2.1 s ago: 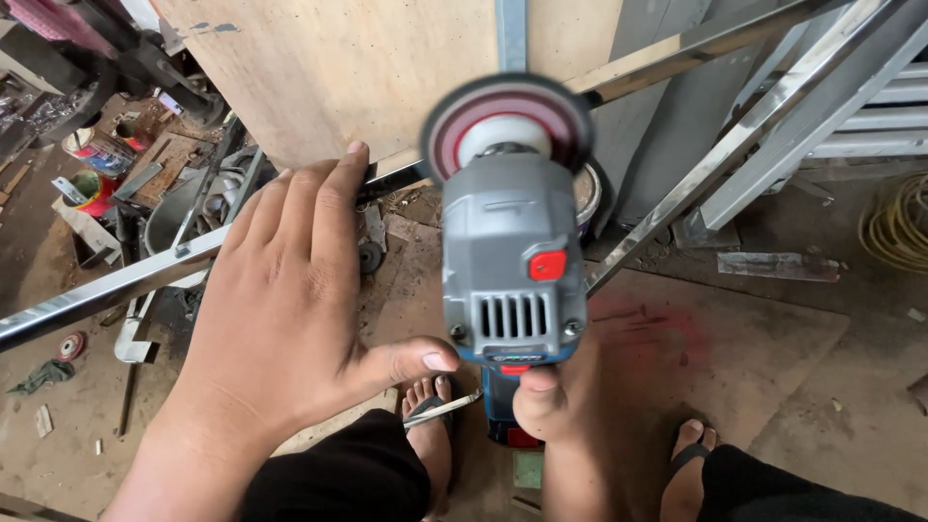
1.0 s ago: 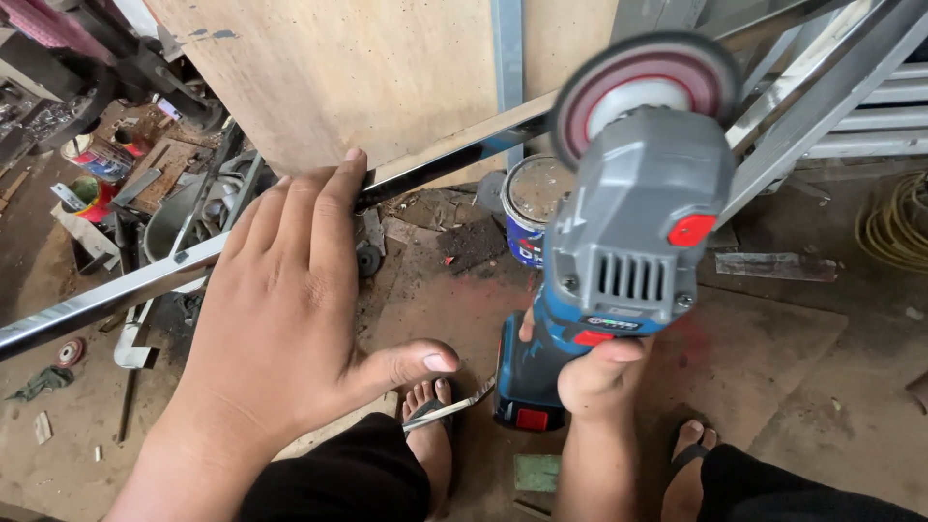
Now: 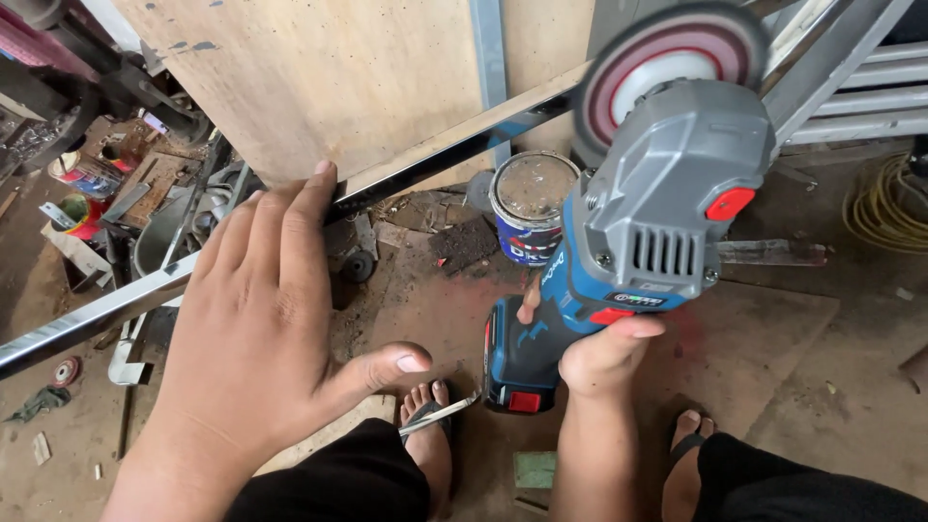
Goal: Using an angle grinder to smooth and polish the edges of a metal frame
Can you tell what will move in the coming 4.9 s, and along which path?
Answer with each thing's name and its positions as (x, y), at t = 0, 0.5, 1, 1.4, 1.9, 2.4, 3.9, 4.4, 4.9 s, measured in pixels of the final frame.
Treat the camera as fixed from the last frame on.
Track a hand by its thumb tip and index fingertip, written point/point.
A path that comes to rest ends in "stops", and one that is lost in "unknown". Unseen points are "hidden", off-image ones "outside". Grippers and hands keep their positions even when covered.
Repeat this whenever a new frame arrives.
blue and grey cordless angle grinder: (655, 218) (601, 233) (627, 228) (655, 202) (531, 248) (629, 218) (651, 220) (642, 220) (627, 221)
left hand: (430, 371)/(326, 172) (426, 341)/(325, 168) (432, 347)/(323, 168) (431, 349)/(320, 170) (430, 344)/(320, 170) (429, 341)/(323, 168) (436, 356)/(325, 173) (435, 345)/(324, 167) (426, 332)/(323, 164)
right hand: (657, 327)/(540, 301) (607, 342)/(528, 295) (626, 338)/(535, 297) (644, 328)/(571, 262) (566, 358)/(518, 316) (629, 337)/(552, 278) (666, 336)/(588, 275) (653, 337)/(588, 267) (641, 336)/(572, 282)

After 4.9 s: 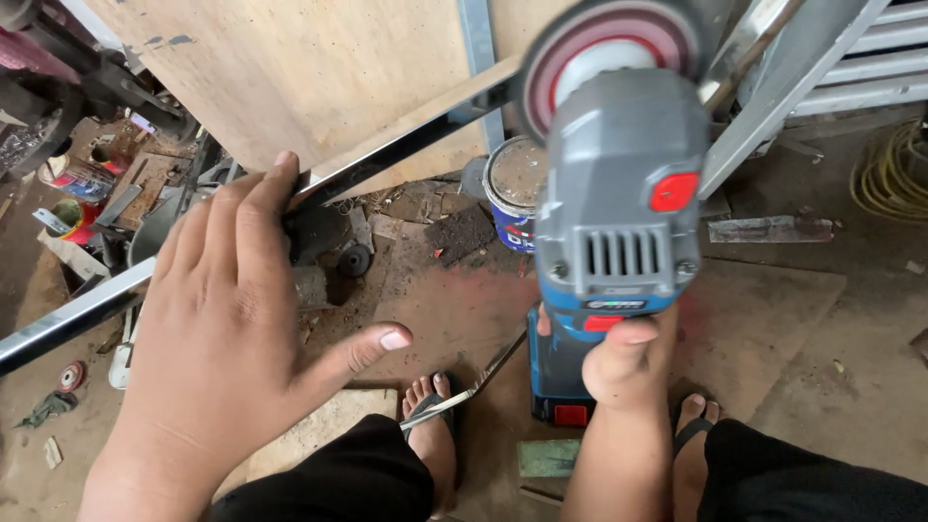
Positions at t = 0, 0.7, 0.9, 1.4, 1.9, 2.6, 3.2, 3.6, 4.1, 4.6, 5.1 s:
blue and grey cordless angle grinder: (621, 210) (586, 212) (597, 210) (593, 215) (532, 237) (526, 247) (543, 242) (587, 227) (664, 201) outside outside
shiny metal tube frame: (362, 161) (361, 165) (363, 161) (360, 160) (362, 167) (363, 168) (364, 166) (360, 169) (364, 161) (429, 178) (481, 269)
left hand: (408, 339)/(286, 163) (409, 339)/(287, 168) (400, 336)/(287, 163) (399, 334)/(287, 163) (403, 344)/(288, 168) (412, 343)/(289, 168) (410, 341)/(287, 167) (410, 347)/(288, 168) (397, 322)/(292, 166) (287, 283)/(254, 262) outside/(219, 393)
right hand: (636, 336)/(565, 275) (609, 341)/(537, 318) (619, 333)/(538, 305) (607, 338)/(536, 296) (576, 355)/(531, 276) (571, 360)/(525, 295) (584, 351)/(533, 319) (611, 344)/(544, 297) (667, 323)/(583, 275) (924, 401)/(750, 286) outside

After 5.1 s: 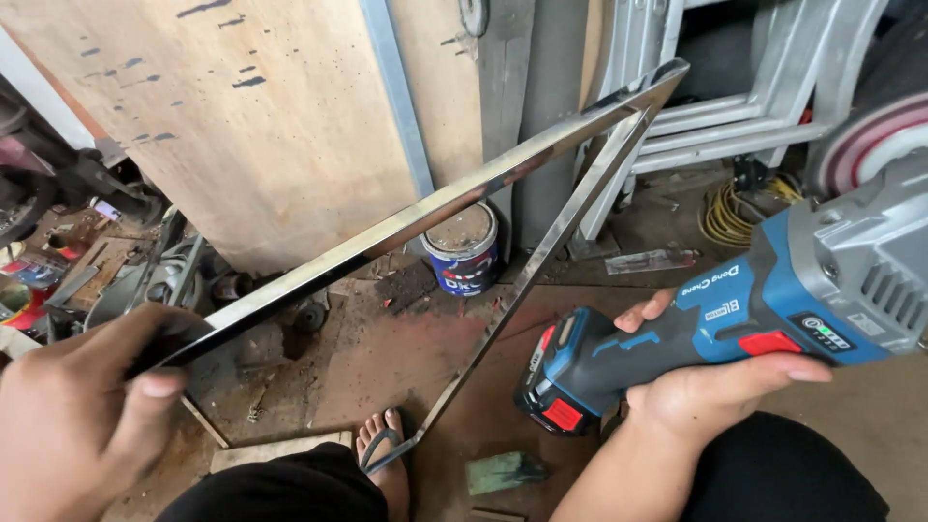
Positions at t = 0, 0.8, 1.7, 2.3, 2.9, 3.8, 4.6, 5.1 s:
blue and grey cordless angle grinder: (812, 283) (782, 284) (644, 228) (603, 216) (613, 209) (568, 228) (612, 214) (613, 212)
shiny metal tube frame: (370, 242) (370, 216) (394, 202) (387, 206) stops
left hand: (176, 373)/(202, 331) (292, 303)/(239, 281) (345, 299)/(295, 225) (342, 305)/(285, 238) (346, 305)/(287, 243) stops
right hand: (805, 386)/(681, 295) (642, 334)/(682, 297) (545, 286)/(589, 249) (526, 278)/(562, 250) (535, 272)/(569, 248) (514, 288)/(556, 241) (532, 277)/(567, 249) (535, 273)/(572, 244)

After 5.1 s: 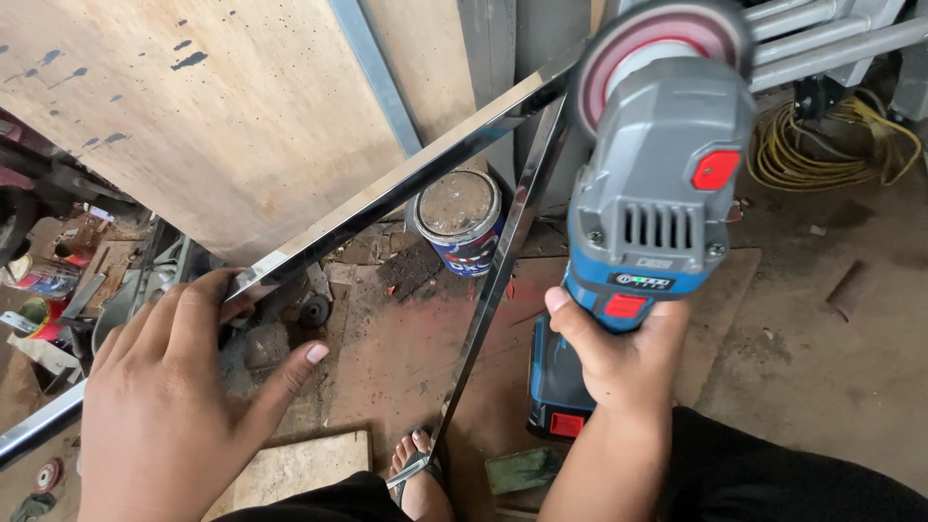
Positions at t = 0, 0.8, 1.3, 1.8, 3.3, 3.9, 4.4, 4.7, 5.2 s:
blue and grey cordless angle grinder: (660, 203) (581, 230) (581, 235) (582, 233) (474, 265) (475, 263) (511, 249) (443, 289) (483, 275)
shiny metal tube frame: (352, 213) (346, 212) (344, 215) (341, 212) (319, 207) (315, 206) (319, 211) (308, 221) (317, 214)
left hand: (318, 350)/(230, 285) (307, 343)/(238, 277) (314, 344)/(239, 276) (314, 341)/(241, 266) (306, 316)/(229, 253) stops
right hand: (554, 290)/(602, 248) (519, 315)/(554, 272) (516, 318)/(559, 266) (513, 316)/(553, 265) (458, 340)/(489, 310) (457, 345)/(491, 312) (464, 335)/(484, 316) (439, 359)/(464, 321) (459, 347)/(491, 308)

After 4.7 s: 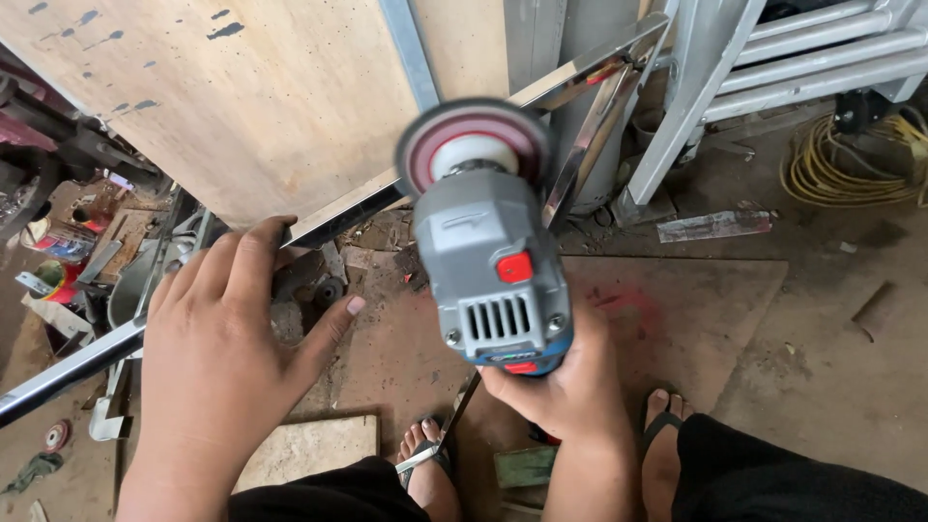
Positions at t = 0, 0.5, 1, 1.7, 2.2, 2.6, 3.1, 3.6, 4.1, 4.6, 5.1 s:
blue and grey cordless angle grinder: (492, 281) (533, 270) (653, 221) (593, 238) (604, 242) (559, 257) (558, 255) (550, 262) (548, 264) (591, 252) (582, 254)
shiny metal tube frame: (362, 202) (373, 196) stops
right hand: (484, 353)/(511, 316) (504, 342)/(539, 304) (561, 303)/(620, 243) (530, 320)/(552, 297) (538, 320)/(578, 264) (523, 332)/(557, 298) (516, 340)/(538, 313) (510, 339)/(535, 309) (512, 336)/(551, 292) (536, 328)/(561, 303) (530, 331)/(562, 298)

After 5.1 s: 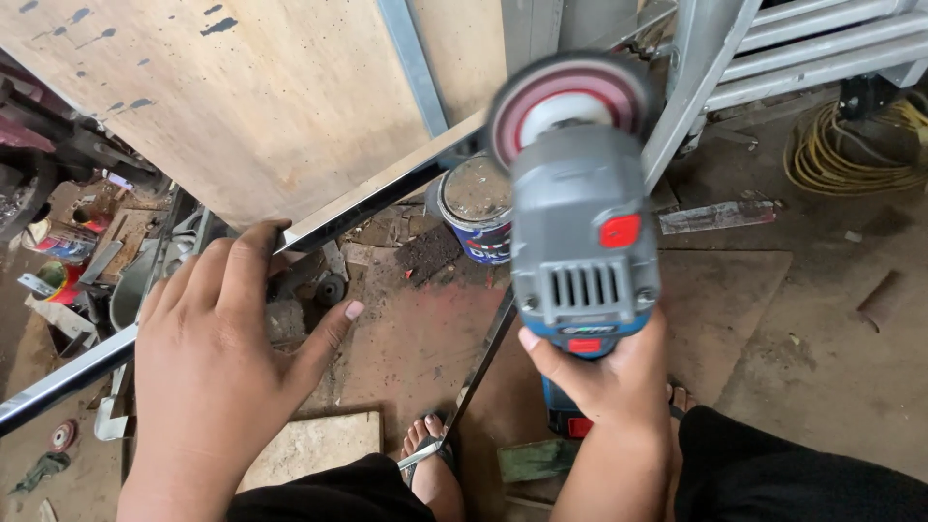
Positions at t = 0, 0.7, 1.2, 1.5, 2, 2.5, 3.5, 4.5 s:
blue and grey cordless angle grinder: (583, 248) (593, 244) (586, 244) (584, 243) (541, 253) (517, 261) (575, 233) (616, 235)
right hand: (531, 327)/(563, 293) (536, 319)/(563, 287) (534, 323)/(558, 307) (530, 321)/(555, 303) (503, 335)/(535, 319) (489, 342)/(529, 304) (509, 325)/(530, 308) (547, 308)/(585, 267)

